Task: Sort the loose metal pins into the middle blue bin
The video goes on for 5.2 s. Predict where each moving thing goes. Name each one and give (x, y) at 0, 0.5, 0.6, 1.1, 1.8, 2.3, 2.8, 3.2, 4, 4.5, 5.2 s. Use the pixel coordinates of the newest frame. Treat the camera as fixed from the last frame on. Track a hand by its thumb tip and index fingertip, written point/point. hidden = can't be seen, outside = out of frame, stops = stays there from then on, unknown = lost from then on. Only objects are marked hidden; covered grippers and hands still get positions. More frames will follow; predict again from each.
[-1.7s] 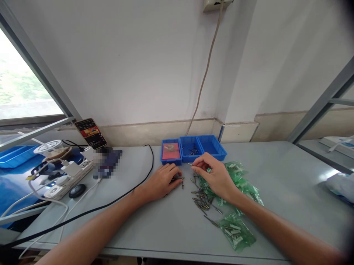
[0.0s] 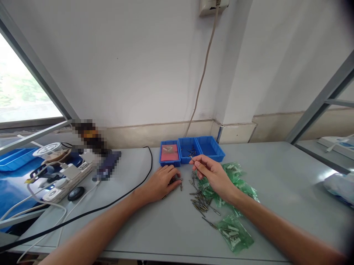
slim metal pin: (192, 158) (188, 167) (188, 167) (190, 163) (187, 168) (186, 169) (189, 163) (189, 163) (187, 166) (194, 153) hidden
right hand: (195, 161)/(192, 164) (194, 167)/(192, 169) (194, 167)/(191, 169) (192, 164)/(190, 170) (192, 169)/(190, 170) (191, 170)/(189, 171) (192, 164)/(190, 169) (192, 165)/(191, 168) (191, 166)/(192, 172) (196, 155)/(194, 157) (191, 178)/(194, 182)

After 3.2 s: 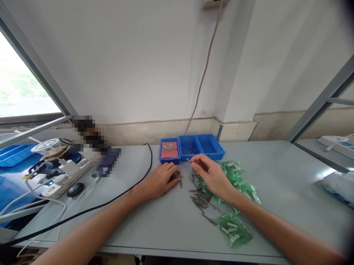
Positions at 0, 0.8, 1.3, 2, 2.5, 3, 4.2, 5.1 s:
slim metal pin: (189, 160) (187, 163) (194, 151) hidden hidden hidden hidden hidden
slim metal pin: hidden hidden hidden hidden (194, 168) (191, 163) (191, 164) (194, 157)
right hand: (192, 163)/(191, 165) (191, 164)/(192, 169) (196, 152)/(194, 154) (191, 175)/(194, 180) (195, 161)/(195, 165) (195, 161)/(193, 167) (193, 164)/(191, 166) (195, 155)/(194, 165)

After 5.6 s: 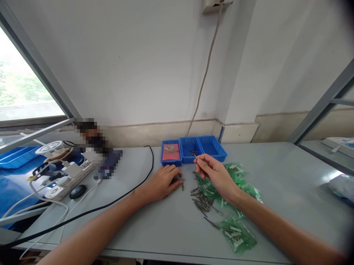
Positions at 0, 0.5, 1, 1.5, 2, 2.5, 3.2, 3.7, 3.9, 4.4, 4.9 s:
slim metal pin: (195, 157) (193, 165) (192, 167) (193, 164) (197, 157) (193, 163) (191, 165) (195, 159) (195, 158) (189, 167) (198, 155)
right hand: (198, 158)/(196, 164) (197, 165)/(193, 168) (196, 166)/(193, 168) (196, 163)/(194, 168) (199, 157)/(199, 167) (196, 164)/(195, 168) (195, 166)/(195, 169) (197, 160)/(196, 165) (197, 160)/(195, 163) (193, 167)/(194, 169) (198, 155)/(203, 165)

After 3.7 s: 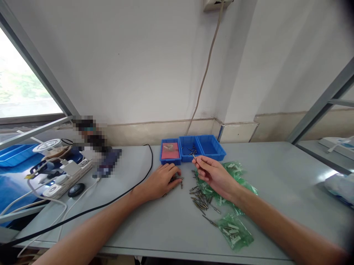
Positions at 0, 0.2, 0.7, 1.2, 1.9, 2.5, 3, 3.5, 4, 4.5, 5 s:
slim metal pin: (194, 158) (194, 157) (188, 165) (197, 154) hidden hidden hidden hidden hidden hidden hidden
slim metal pin: hidden hidden hidden hidden hidden (191, 172) (189, 168) (193, 160) (194, 158) (192, 165) (193, 158)
right hand: (196, 158)/(195, 164) (196, 158)/(194, 162) (192, 166)/(193, 168) (197, 154)/(202, 164) (190, 178)/(193, 179) (193, 171)/(195, 176) (193, 167)/(197, 171) (194, 160)/(192, 161) (194, 159)/(193, 164) (191, 166)/(195, 167) (193, 161)/(196, 166)

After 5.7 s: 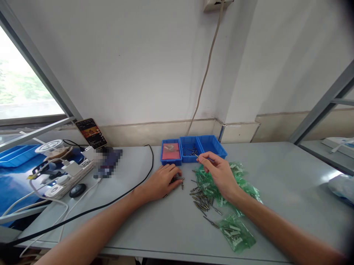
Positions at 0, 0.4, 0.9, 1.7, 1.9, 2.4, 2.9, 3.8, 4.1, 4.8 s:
right hand: (199, 157)/(199, 162) (199, 159)/(201, 163) (200, 160)/(201, 165) (199, 161)/(199, 164) (199, 160)/(199, 162) (198, 161)/(197, 162) (198, 162)/(196, 164) stops

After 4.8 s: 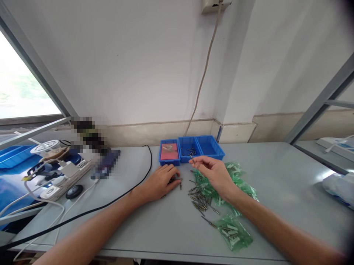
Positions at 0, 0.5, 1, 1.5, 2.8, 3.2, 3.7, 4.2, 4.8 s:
right hand: (194, 163)/(191, 162) (196, 164)/(189, 165) (197, 165)/(195, 171) (196, 165)/(194, 170) (198, 156)/(194, 160) (195, 158)/(195, 162) (194, 163)/(194, 163) (196, 157)/(193, 161) (195, 159)/(193, 162)

